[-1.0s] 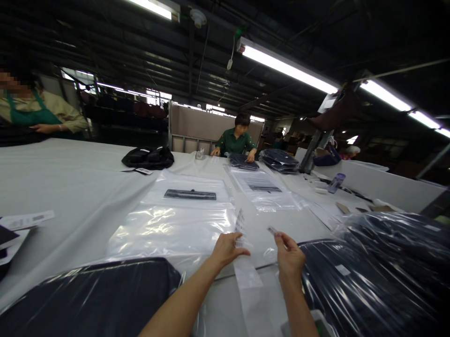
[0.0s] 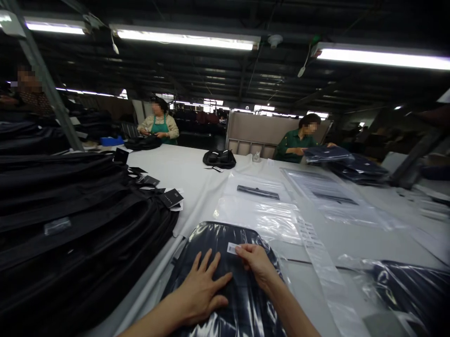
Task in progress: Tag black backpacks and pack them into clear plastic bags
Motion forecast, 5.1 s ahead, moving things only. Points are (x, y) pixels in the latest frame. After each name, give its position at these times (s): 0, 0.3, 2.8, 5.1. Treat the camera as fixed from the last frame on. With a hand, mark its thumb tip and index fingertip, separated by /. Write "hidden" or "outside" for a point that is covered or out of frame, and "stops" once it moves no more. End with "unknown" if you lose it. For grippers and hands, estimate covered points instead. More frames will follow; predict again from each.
plastic-wrapped dark backpack: (225, 286) (225, 286) outside outside
left hand: (226, 301)/(233, 273) (226, 307)/(232, 277) outside/(424, 258) unknown

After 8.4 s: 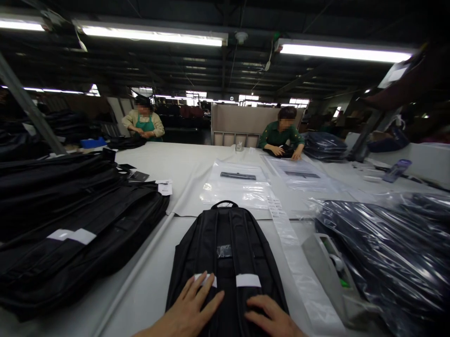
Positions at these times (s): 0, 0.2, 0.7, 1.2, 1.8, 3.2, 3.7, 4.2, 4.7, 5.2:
black backpack with white strap bands: (225, 267) (226, 274) (226, 274) (227, 268) (226, 277) (225, 223) (223, 214) (226, 223) stops
left hand: (207, 336)/(224, 302) outside/(226, 307) outside/(192, 316) (198, 324)/(207, 317) (192, 335)/outside (202, 211)/(204, 210) (214, 205)/(219, 206) (224, 216)/(225, 216) (225, 210)/(222, 210) (225, 211)/(221, 211)
right hand: outside/(243, 320) outside/(245, 316) outside/(265, 303) (263, 314)/(256, 286) outside/(260, 315) unknown

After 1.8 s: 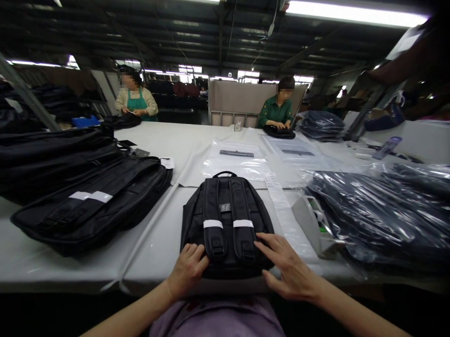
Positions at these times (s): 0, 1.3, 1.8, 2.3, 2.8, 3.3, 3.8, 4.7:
black backpack with white strap bands: (226, 223) (224, 191) (223, 182) (225, 191) (227, 194) (227, 193) (225, 185) (225, 188)
paper hang tags: hidden (225, 151) (225, 151) (225, 151) (225, 151) (225, 151) (225, 152) (236, 155)
left hand: (201, 261)/(205, 264) (204, 181)/(205, 181) (214, 173)/(219, 175) (223, 184)/(224, 185) (224, 180)/(221, 181) (224, 182)/(220, 183) (226, 168)/(223, 174) (224, 167)/(222, 173)

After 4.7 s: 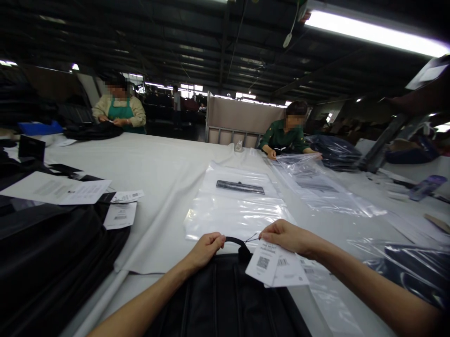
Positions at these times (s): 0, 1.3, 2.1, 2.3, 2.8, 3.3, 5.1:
black backpack with white strap bands: (229, 301) (229, 302) (232, 282) stops
paper hang tags: (274, 265) (242, 318) (233, 278) stops
clear plastic bag: (237, 207) (237, 207) (237, 207) (237, 207) (242, 208) (241, 208) (239, 217)
left hand: (226, 236)/(222, 248) (259, 299)/(252, 309) (224, 243)/(227, 240) (207, 208)/(197, 199) (214, 223)/(214, 220) (217, 207)/(211, 210) (183, 191)/(187, 194)
right hand: (261, 242)/(264, 253) (261, 285)/(257, 276) (280, 239)/(276, 235) (279, 233)/(274, 231) (280, 222)/(280, 229) (268, 218)/(274, 221) (286, 252)/(280, 249)

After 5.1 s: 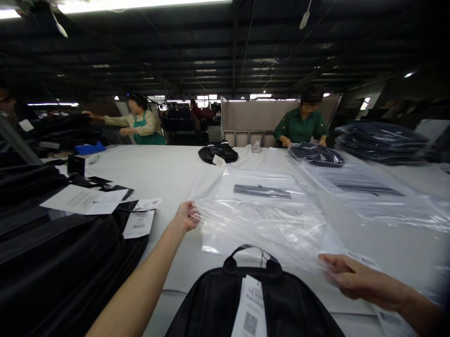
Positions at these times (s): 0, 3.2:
black backpack with white strap bands: (253, 311) outside
clear plastic bag: (260, 229) outside
left hand: (197, 198)/(201, 201) outside
right hand: (330, 280)/(321, 273) outside

